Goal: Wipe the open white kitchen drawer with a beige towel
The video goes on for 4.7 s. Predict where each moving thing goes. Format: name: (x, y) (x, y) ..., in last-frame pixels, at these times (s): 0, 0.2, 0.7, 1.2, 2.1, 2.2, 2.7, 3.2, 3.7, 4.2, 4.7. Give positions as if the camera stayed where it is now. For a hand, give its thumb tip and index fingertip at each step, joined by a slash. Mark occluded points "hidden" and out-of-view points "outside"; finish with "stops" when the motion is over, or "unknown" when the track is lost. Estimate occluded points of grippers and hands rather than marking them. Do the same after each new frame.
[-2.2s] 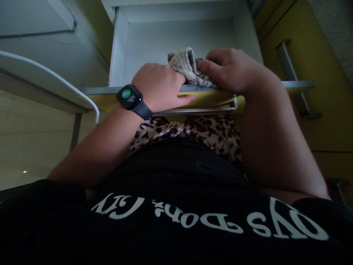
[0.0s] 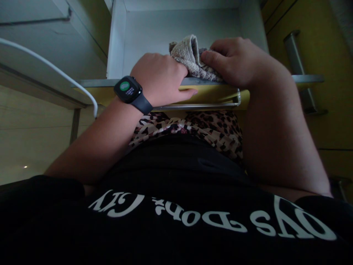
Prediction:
right hand: (202, 56)/(208, 68) (201, 55)/(207, 69) (201, 55)/(208, 69) (201, 56)/(208, 69) (202, 55)/(215, 67) (202, 56)/(215, 68) (202, 55)/(213, 69) (201, 55)/(215, 68) (202, 56)/(212, 68) (202, 56)/(215, 68) (202, 56)/(215, 67)

